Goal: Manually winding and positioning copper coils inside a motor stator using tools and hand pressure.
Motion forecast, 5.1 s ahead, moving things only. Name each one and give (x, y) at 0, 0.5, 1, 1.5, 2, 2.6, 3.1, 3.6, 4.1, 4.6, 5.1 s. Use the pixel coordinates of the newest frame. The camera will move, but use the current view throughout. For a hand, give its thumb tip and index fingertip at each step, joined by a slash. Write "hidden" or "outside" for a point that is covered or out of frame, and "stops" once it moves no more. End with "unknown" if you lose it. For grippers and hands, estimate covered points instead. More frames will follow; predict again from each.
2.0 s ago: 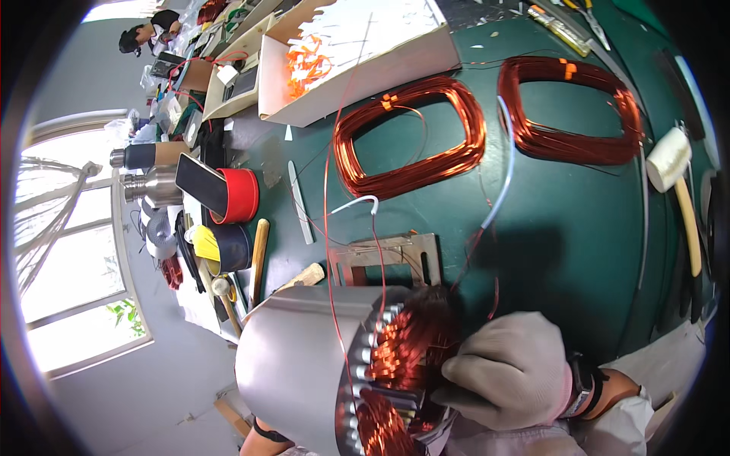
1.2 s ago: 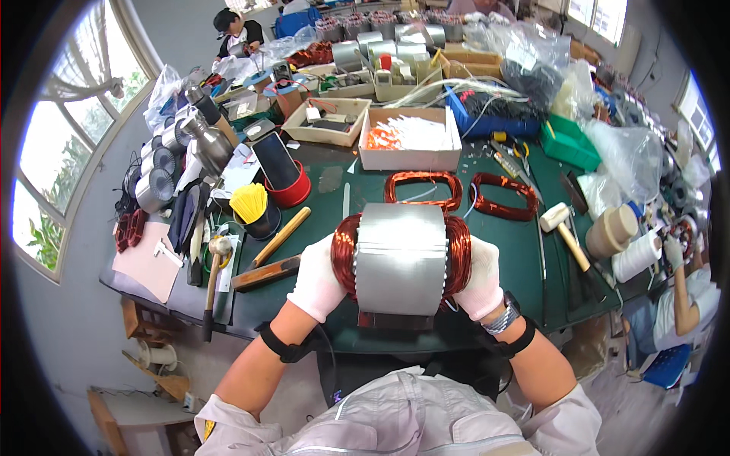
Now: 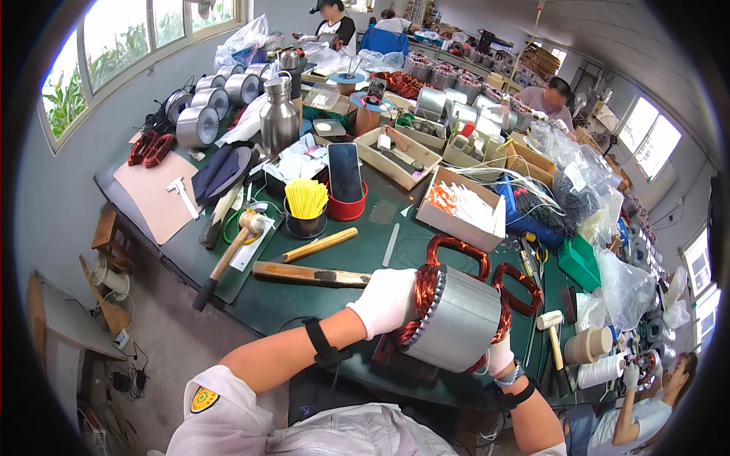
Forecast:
motor stator with copper windings: (454, 318) (446, 319) (431, 317) (439, 321) (453, 323) (464, 324) (463, 328) (443, 331) (473, 322) (476, 326) (480, 326)
left hand: (421, 299)/(420, 286) (413, 301)/(413, 291) (410, 299)/(418, 285) (407, 293)/(413, 271) (394, 289)/(405, 283) (401, 289)/(403, 282) (402, 241)/(411, 240) (441, 179)/(439, 175) (415, 300)/(421, 282) (403, 307)/(417, 302) (412, 301)/(411, 299)
right hand: (483, 314)/(479, 299) (471, 318)/(468, 311) (457, 323)/(453, 323) (455, 329)/(456, 325) (468, 355)/(476, 328) (473, 366)/(477, 339) (457, 347)/(467, 320) (453, 348)/(458, 319) (477, 370)/(479, 343) (508, 360)/(504, 336) (481, 370)/(476, 349)

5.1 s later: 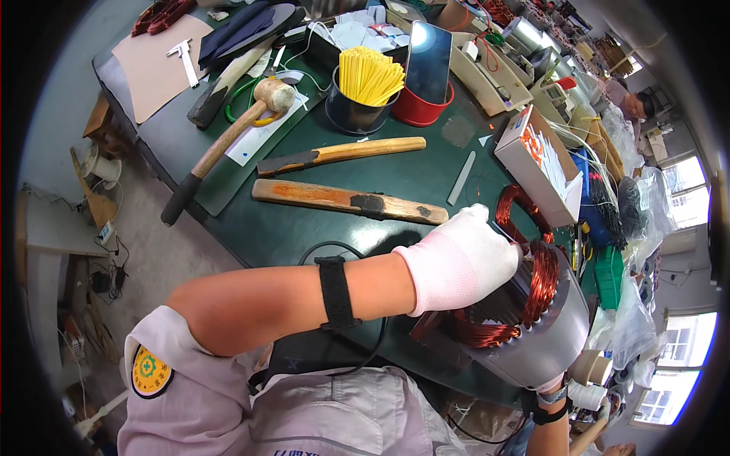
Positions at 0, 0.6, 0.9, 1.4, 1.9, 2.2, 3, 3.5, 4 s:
motor stator with copper windings: (528, 316) (524, 317) (493, 305) (488, 297) (526, 314) (528, 316) (526, 316) (530, 317) (522, 311)
black-handled scissors: (561, 376) (561, 376) (561, 376) (547, 368) (566, 390) hidden hidden hidden hidden
left hand: (481, 269)/(479, 264) (476, 273)/(483, 267) (459, 272)/(472, 261) (458, 267)/(471, 259) (480, 272)/(486, 265) (484, 275)/(494, 269) (483, 278)/(491, 274) (490, 279)/(497, 271) (479, 280)/(483, 273)
right hand: (499, 356)/(499, 328) (498, 352)/(501, 325) (500, 377)/(515, 356) (533, 385)/(548, 373) (564, 408)/(573, 389) (545, 375)/(541, 361) (538, 373)/(543, 359) (566, 407)/(570, 394) (541, 373)/(546, 354)

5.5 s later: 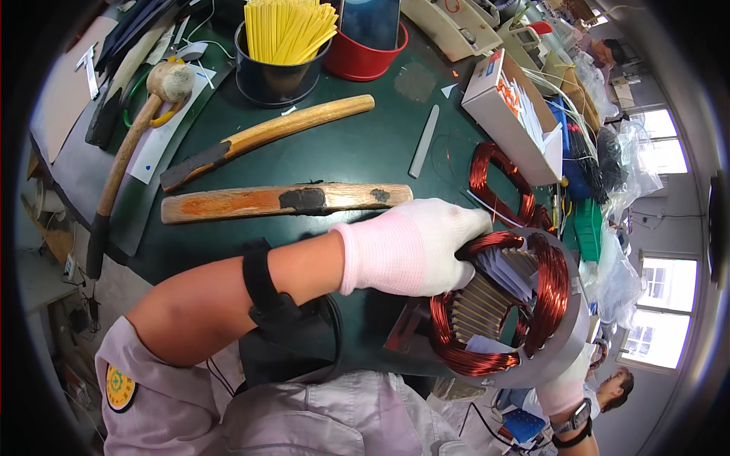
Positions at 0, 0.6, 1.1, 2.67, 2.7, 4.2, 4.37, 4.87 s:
motor stator with copper windings: (510, 310) (516, 314) (512, 309) (509, 314) (507, 312) (419, 273) (418, 281) (348, 235)
left hand: (460, 269)/(472, 236) (461, 274)/(475, 243) (458, 270)/(475, 241) (460, 269)/(479, 240) (460, 269)/(478, 241) (347, 226)/(388, 194) (342, 224)/(383, 184) (255, 230)/(288, 169)
right hand: (545, 365)/(547, 352) (531, 342)/(536, 322) (516, 352)/(537, 307) (535, 360)/(536, 343) (527, 355)/(529, 333) (485, 291)/(492, 275) (483, 295)/(483, 282) (497, 329)/(502, 316)

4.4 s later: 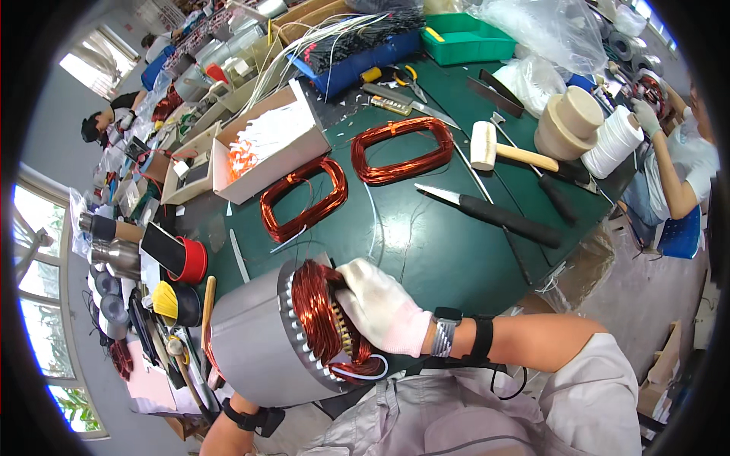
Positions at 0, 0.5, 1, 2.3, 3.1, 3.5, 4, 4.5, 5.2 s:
motor stator with copper windings: (285, 333) (291, 345) (288, 344) (288, 344) (280, 355) (276, 383) (273, 375) (285, 338) (285, 355)
long flat metal blade tool with dark handle: (573, 174) (573, 174) (573, 174) (573, 174) (393, 301) (384, 301) (331, 327) (369, 308) (379, 140)
left hand: (243, 340)/(236, 309) (224, 370)/(211, 342) (242, 353)/(227, 328) (250, 349)/(243, 328) (243, 357)/(239, 340) (251, 386)/(245, 372) (247, 392)/(240, 379) (252, 372)/(245, 360) (256, 367)/(249, 354)
right hand: (343, 292)/(343, 278) (363, 312)/(361, 295) (397, 314)/(386, 291) (615, 226)/(614, 213) (452, 293)/(420, 289) (431, 304)/(399, 298) (352, 328)/(371, 318) (429, 306)/(406, 301) (409, 160)/(388, 132)

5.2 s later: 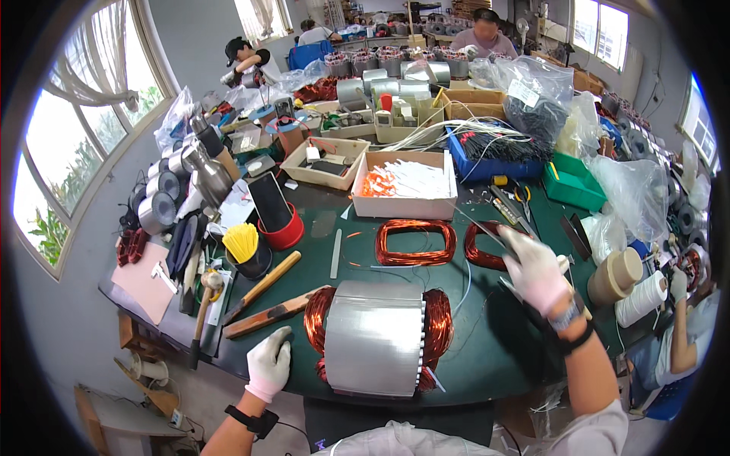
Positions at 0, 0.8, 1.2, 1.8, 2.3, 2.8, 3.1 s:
motor stator with copper windings: (376, 339) (376, 339) (376, 339) (389, 336) (397, 331) stops
long flat metal blade tool with dark handle: (488, 233) (553, 313) (558, 313) (577, 284) hidden hidden hidden
left hand: (285, 343)/(287, 330) (287, 343)/(288, 331) (289, 342)/(291, 333) (351, 315)/(355, 286) (359, 324)/(369, 297) stops
right hand: (507, 256)/(505, 230) (571, 329)/(580, 322) (573, 316)/(580, 315) (587, 324)/(592, 310) (517, 346)/(515, 335) (511, 362)/(507, 347) (500, 364)/(497, 346)

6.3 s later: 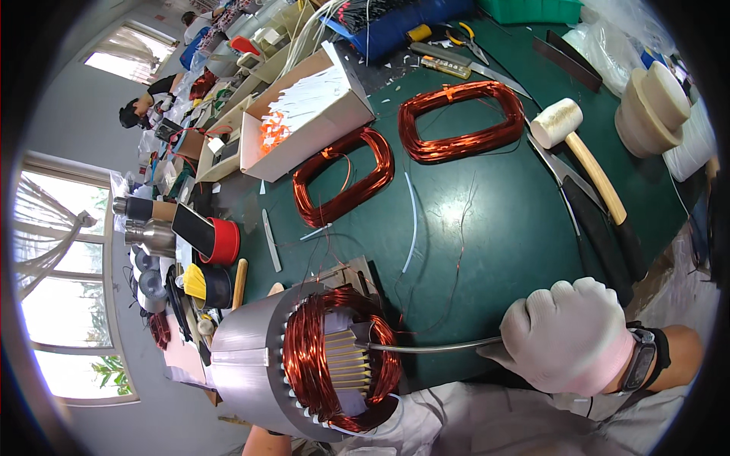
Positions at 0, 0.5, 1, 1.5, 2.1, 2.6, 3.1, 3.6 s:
motor stator with copper windings: hidden hidden (308, 362) (326, 347) (308, 352) stops
long flat metal blade tool with dark handle: (451, 347) (412, 329) hidden hidden (484, 347) (457, 322) (450, 327) (456, 339)
right hand: (500, 347)/(536, 326) (442, 338)/(482, 312) (510, 293)/(543, 276) (571, 266)/(572, 204) (456, 319)/(447, 309) (502, 343)/(498, 331) (494, 352)/(493, 340) (484, 355)/(485, 345)

